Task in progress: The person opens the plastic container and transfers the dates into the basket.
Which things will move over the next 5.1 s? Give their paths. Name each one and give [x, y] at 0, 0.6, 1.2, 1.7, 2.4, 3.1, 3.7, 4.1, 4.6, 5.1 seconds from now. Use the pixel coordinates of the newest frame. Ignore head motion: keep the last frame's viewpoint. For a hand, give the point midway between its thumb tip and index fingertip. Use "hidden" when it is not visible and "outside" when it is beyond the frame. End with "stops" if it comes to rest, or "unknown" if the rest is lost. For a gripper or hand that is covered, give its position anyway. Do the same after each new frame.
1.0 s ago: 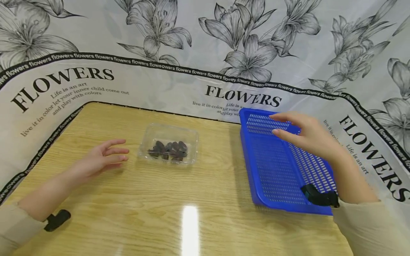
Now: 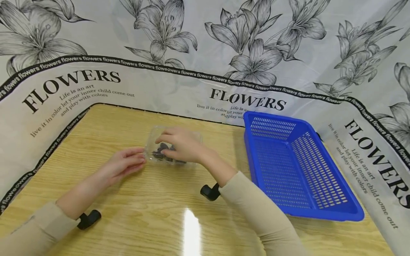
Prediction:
left hand: [150, 153] [151, 152] [153, 153] [153, 154] [154, 153] [153, 155] [172, 169] [185, 168] [190, 166] [190, 165]
right hand: [166, 147] [151, 155] [151, 155] [151, 153] [152, 150] [162, 155] [190, 161] stops

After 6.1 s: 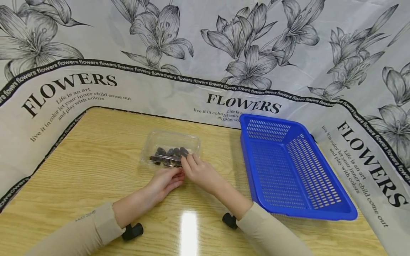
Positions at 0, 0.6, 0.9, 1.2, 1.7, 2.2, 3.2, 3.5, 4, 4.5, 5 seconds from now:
clear plastic clamshell container: [170, 150] [171, 151] [171, 150] [171, 150] [174, 143] [174, 139] [174, 144] stops
left hand: [189, 169] [188, 169] [188, 169] [186, 167] [163, 169] [150, 156] stops
right hand: [192, 160] [194, 157] [193, 158] [196, 149] [206, 126] [208, 120] [207, 127] [203, 127] [189, 146] [191, 152] [190, 152]

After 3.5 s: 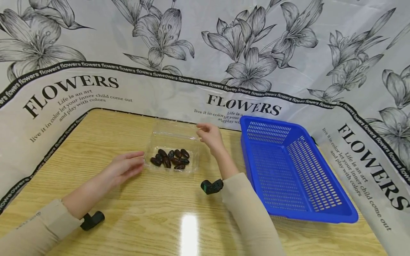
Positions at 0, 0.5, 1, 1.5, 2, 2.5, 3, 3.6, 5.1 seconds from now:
dark brown date: [185, 154] [185, 154] [182, 152] [180, 151] [180, 145] [192, 129] [220, 122] [253, 131] [254, 155]
right hand: [203, 129] [189, 148] [191, 153] [190, 153] [186, 143] [198, 126] [226, 120] [258, 128] [263, 150]

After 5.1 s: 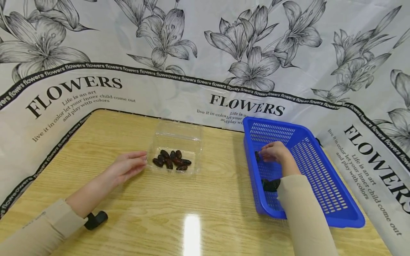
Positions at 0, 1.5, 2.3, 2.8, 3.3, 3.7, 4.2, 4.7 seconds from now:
dark brown date: [179, 154] [179, 154] [179, 153] [177, 153] [176, 152] [175, 148] [178, 140] [187, 130]
right hand: [266, 151] [201, 139] [186, 150] [183, 153] [182, 153] [182, 148] [185, 138] [194, 128]

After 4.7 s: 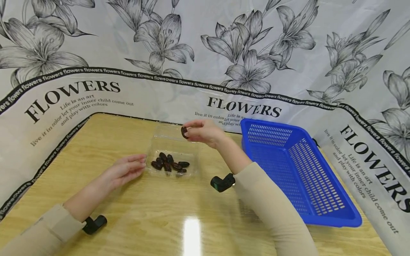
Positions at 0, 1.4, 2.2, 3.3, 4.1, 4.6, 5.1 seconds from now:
dark brown date: [184, 132] [250, 130] [258, 150] [255, 158] stops
right hand: [192, 131] [257, 129] [263, 147] [261, 156] [249, 126] [216, 128] [198, 140]

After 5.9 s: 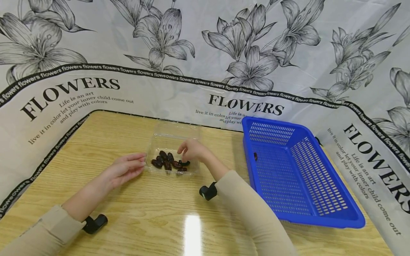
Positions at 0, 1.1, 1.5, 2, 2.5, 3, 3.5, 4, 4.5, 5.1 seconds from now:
dark brown date: [184, 163] [179, 156] [182, 148] [194, 135] [220, 127] [244, 132] [256, 138] [261, 146] [263, 153] [262, 159]
right hand: [187, 157] [184, 156] [188, 147] [200, 135] [225, 126] [248, 129] [261, 136] [266, 144] [267, 152] [269, 157]

